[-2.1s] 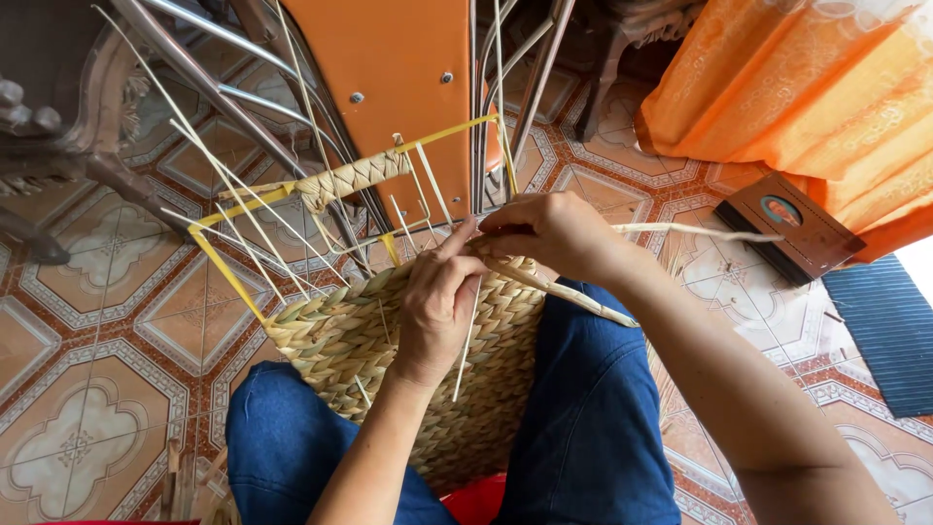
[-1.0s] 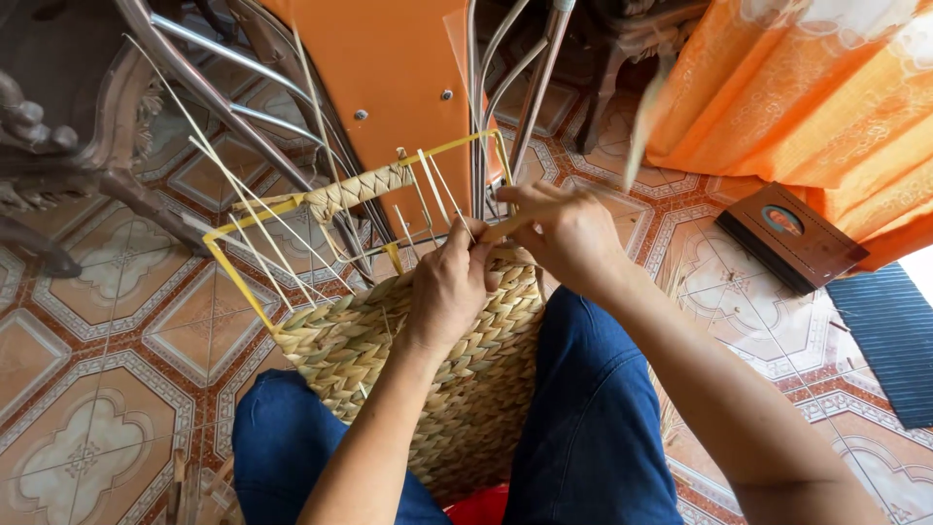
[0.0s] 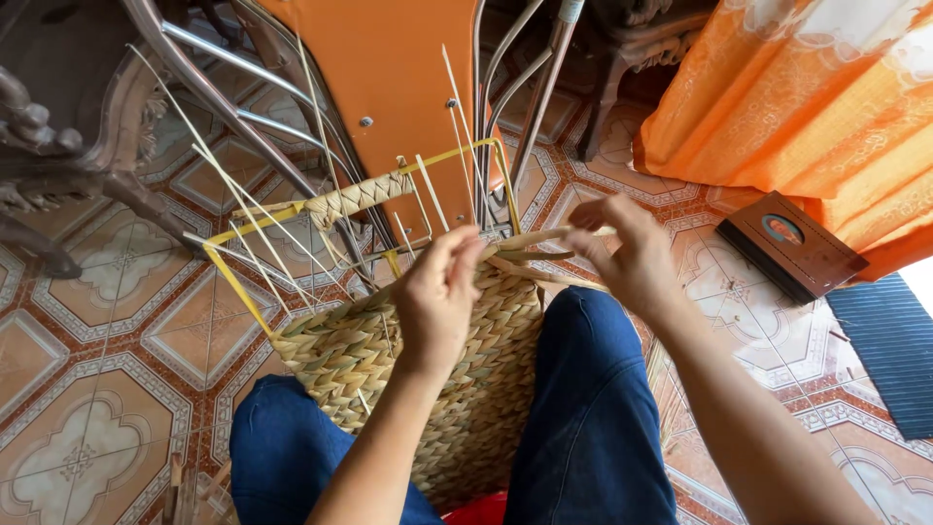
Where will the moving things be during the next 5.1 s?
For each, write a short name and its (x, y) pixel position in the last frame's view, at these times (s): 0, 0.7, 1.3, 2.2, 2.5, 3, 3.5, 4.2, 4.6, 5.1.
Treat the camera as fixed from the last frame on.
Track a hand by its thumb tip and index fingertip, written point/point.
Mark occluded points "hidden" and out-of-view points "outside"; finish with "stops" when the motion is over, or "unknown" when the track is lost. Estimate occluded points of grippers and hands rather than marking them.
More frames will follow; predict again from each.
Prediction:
pale dried reed strand: (547, 236) (716, 201) (501, 186) (391, 265) (374, 262) (470, 169) (672, 173) (654, 218) (554, 197) (552, 223)
brown-tipped dried reed strand: hidden hidden hidden (358, 228) (370, 160) (440, 165) (679, 166) (742, 310) (682, 348) (615, 389)
thin dried reed strand: (547, 274) (562, 247) (560, 267) (560, 267) (560, 267) (560, 267) (560, 267) hidden hidden hidden
left hand: (478, 240)/(477, 229) (522, 234)/(510, 239) (520, 243)/(506, 247) (511, 233)/(510, 237) (490, 218)/(497, 214) (445, 220)/(440, 206) (515, 243)/(522, 226) (529, 237)/(528, 236) (518, 235)/(520, 236) (493, 201)/(489, 210)
right hand: (554, 248)/(567, 222) (563, 215)/(575, 176) (505, 212)/(512, 199) (522, 197)/(508, 198) (534, 186)/(522, 186) (563, 177)/(547, 180) (668, 161)/(645, 164) (561, 255)/(554, 237) (533, 225)/(531, 215) (514, 234)/(508, 218)

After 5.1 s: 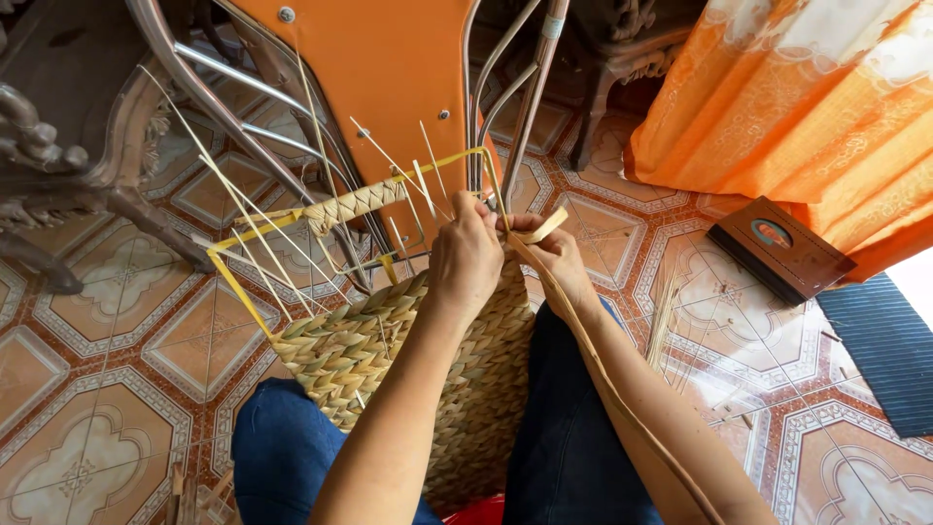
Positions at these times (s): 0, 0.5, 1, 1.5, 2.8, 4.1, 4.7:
pale dried reed strand: (545, 227) (454, 268) (479, 384) (498, 374) (498, 374) (325, 373) (283, 404)
brown-tipped dried reed strand: (612, 391) (618, 348) (331, 188) (320, 108) (396, 195) hidden (455, 392)
thin dried reed strand: hidden hidden (577, 301) (584, 230) (562, 159) (402, 243) (389, 259)
left hand: (488, 208)/(484, 216) (487, 275)/(481, 267) (485, 338)/(494, 324) (483, 231)/(477, 222) (463, 272)/(459, 265) (448, 257)/(455, 242) (453, 258)/(446, 248)
right hand: (509, 239)/(503, 224) (510, 249)/(507, 220) (483, 231)/(478, 220) (498, 224)/(494, 221) (484, 246)/(490, 240) (479, 249)/(474, 231) (473, 244)/(463, 236)

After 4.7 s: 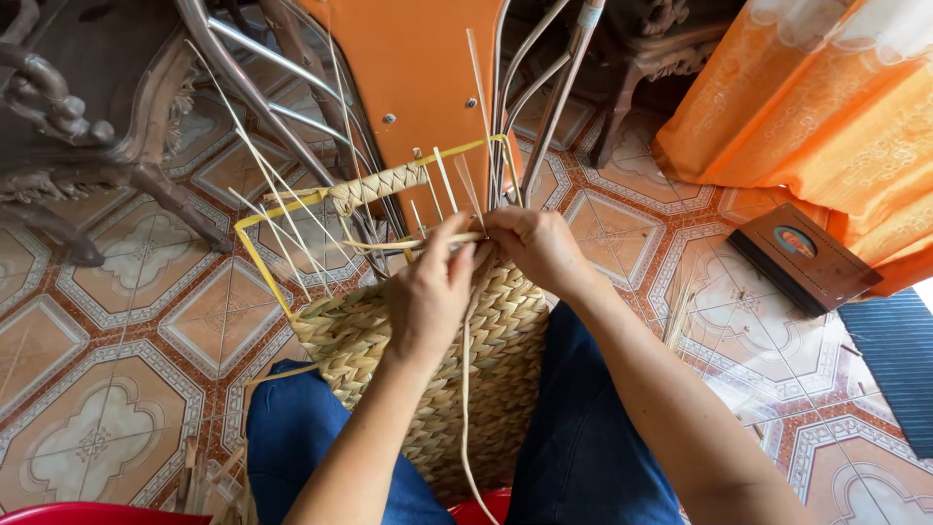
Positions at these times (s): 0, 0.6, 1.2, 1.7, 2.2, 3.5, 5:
woven basket with yellow wire frame: (440, 335) (437, 337) (441, 337) (443, 336) (442, 336) (434, 338) (422, 330)
brown-tipped dried reed strand: (466, 379) (393, 303) (319, 227) (443, 108) (448, 302) hidden (407, 289)
thin dried reed strand: (408, 242) (361, 274) (266, 189) (461, 192) (315, 305) (401, 214) (448, 373)
left hand: (472, 245)/(465, 235) (469, 276)/(450, 258) (504, 297)/(496, 274) (474, 241)/(466, 248) (428, 274)/(416, 257) (449, 246)/(447, 245) (72, 465)/(53, 392)
right hand: (491, 232)/(481, 224) (506, 208)/(507, 203) (478, 231)/(483, 220) (487, 229)/(489, 226) (469, 247)/(468, 235) (465, 245)/(463, 234) (446, 235)/(455, 228)

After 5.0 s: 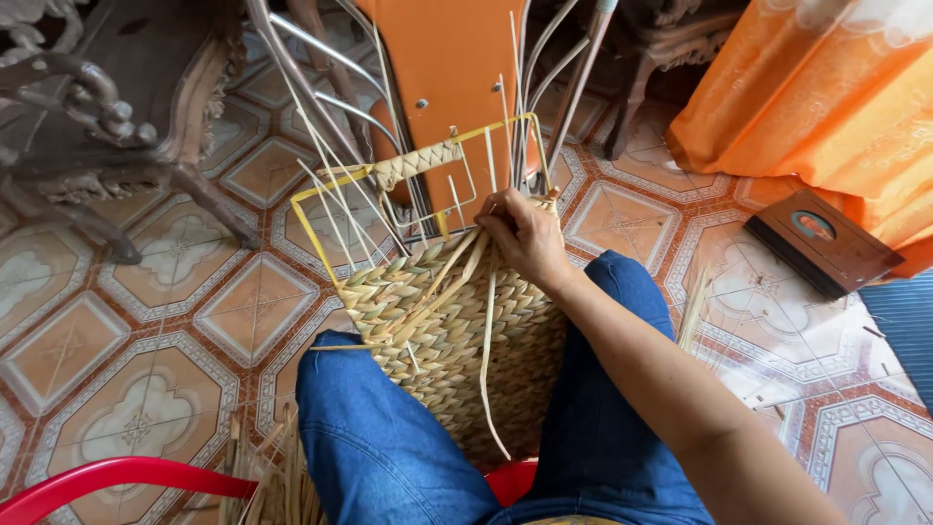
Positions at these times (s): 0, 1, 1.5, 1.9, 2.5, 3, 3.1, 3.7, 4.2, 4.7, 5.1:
woven basket with yellow wire frame: (459, 309) (451, 314) (450, 311) (458, 317) (456, 318) (455, 312) (458, 311) (459, 294) (455, 288) (451, 297) (448, 301)
thin dried reed strand: (485, 350) (483, 354) (486, 364) (489, 364) (489, 363) (488, 368) (488, 368) (483, 347) (484, 330) (474, 343) (345, 371)
long thick dried reed strand: hidden hidden hidden hidden hidden (223, 476) (293, 339) (348, 334) (353, 322) (333, 323) (327, 333)
right hand: (482, 218)/(490, 211) (477, 220)/(486, 210) (479, 221)/(487, 215) (484, 223)/(493, 217) (483, 222)/(491, 215) (488, 219)/(494, 211) (488, 221)/(497, 212) (503, 237)/(509, 228) (507, 255)/(509, 243) (485, 220)/(489, 208) (481, 215)/(479, 206)

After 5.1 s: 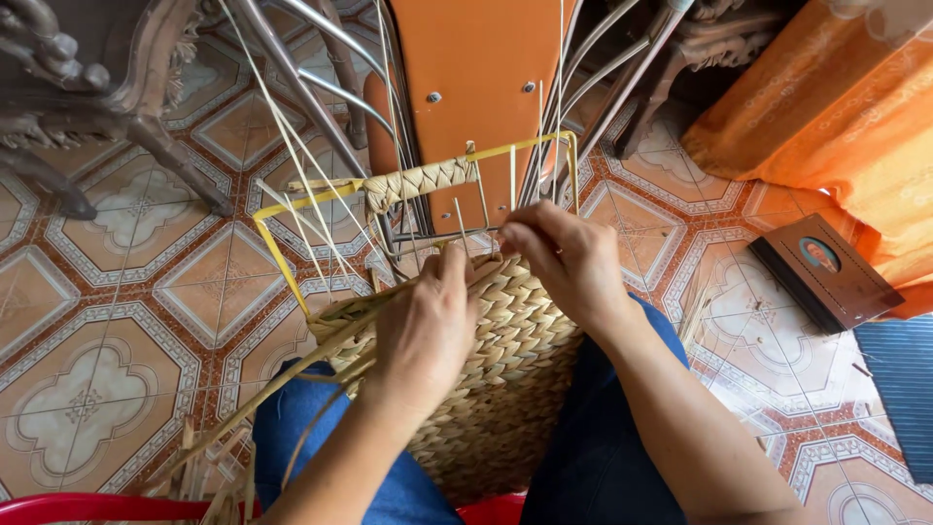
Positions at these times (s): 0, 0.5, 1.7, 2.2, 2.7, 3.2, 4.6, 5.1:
woven basket with yellow wire frame: (452, 335) (455, 330) (456, 334) (457, 333) (459, 334) (458, 342) (461, 353) (455, 352)
thin dried reed strand: (324, 408) (389, 246) (573, 169) (594, 332) (335, 269) (318, 281) hidden hidden
long thick dried reed strand: (306, 362) (311, 353) (311, 379) (307, 386) (297, 395) (290, 398) (350, 357) (536, 369)
left hand: (471, 293)/(456, 276) (475, 294)/(460, 279) (491, 287)/(491, 253) (487, 271)/(478, 271) (432, 298)/(423, 295) (450, 301)/(443, 265) (438, 293)/(441, 273) (438, 270)/(443, 268)
right hand: (501, 240)/(500, 229) (479, 252)/(482, 239) (481, 248)/(483, 237) (483, 249)/(486, 242) (474, 257)/(482, 251) (495, 256)/(491, 245) (489, 298)/(469, 258) (483, 269)/(481, 234)

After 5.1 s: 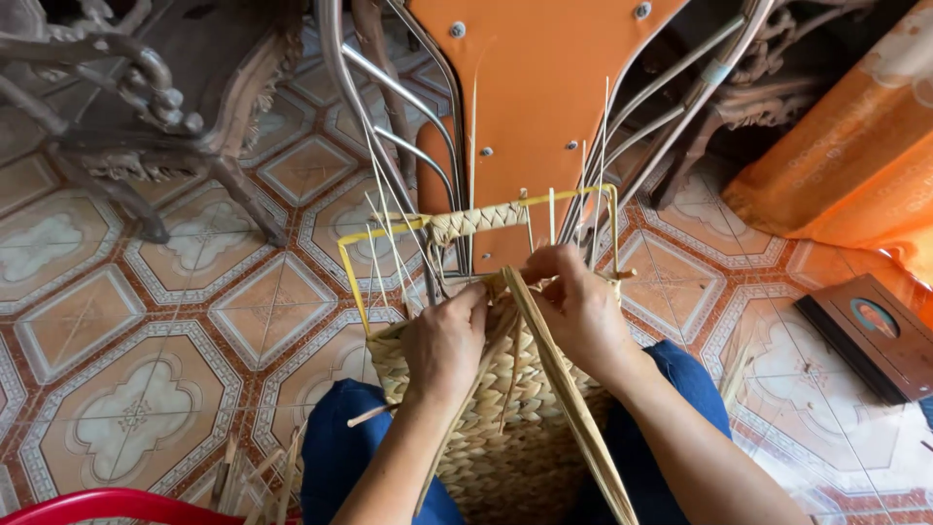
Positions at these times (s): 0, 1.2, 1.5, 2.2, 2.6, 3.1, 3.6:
long thick dried reed strand: (569, 394) (643, 364) (605, 330) (559, 305) (511, 278) (417, 314) (356, 377)
left hand: (480, 295)/(485, 293) (453, 317)/(455, 321) (474, 304)/(456, 318) (411, 319)/(413, 317) (390, 339)/(406, 332) (363, 386)/(384, 370) (265, 413)/(278, 416)
right hand: (523, 296)/(523, 264) (506, 294)/(513, 285) (505, 291)/(513, 279) (514, 287)/(519, 269) (537, 267)/(544, 262) (535, 267)/(541, 264) (529, 273)/(536, 266)

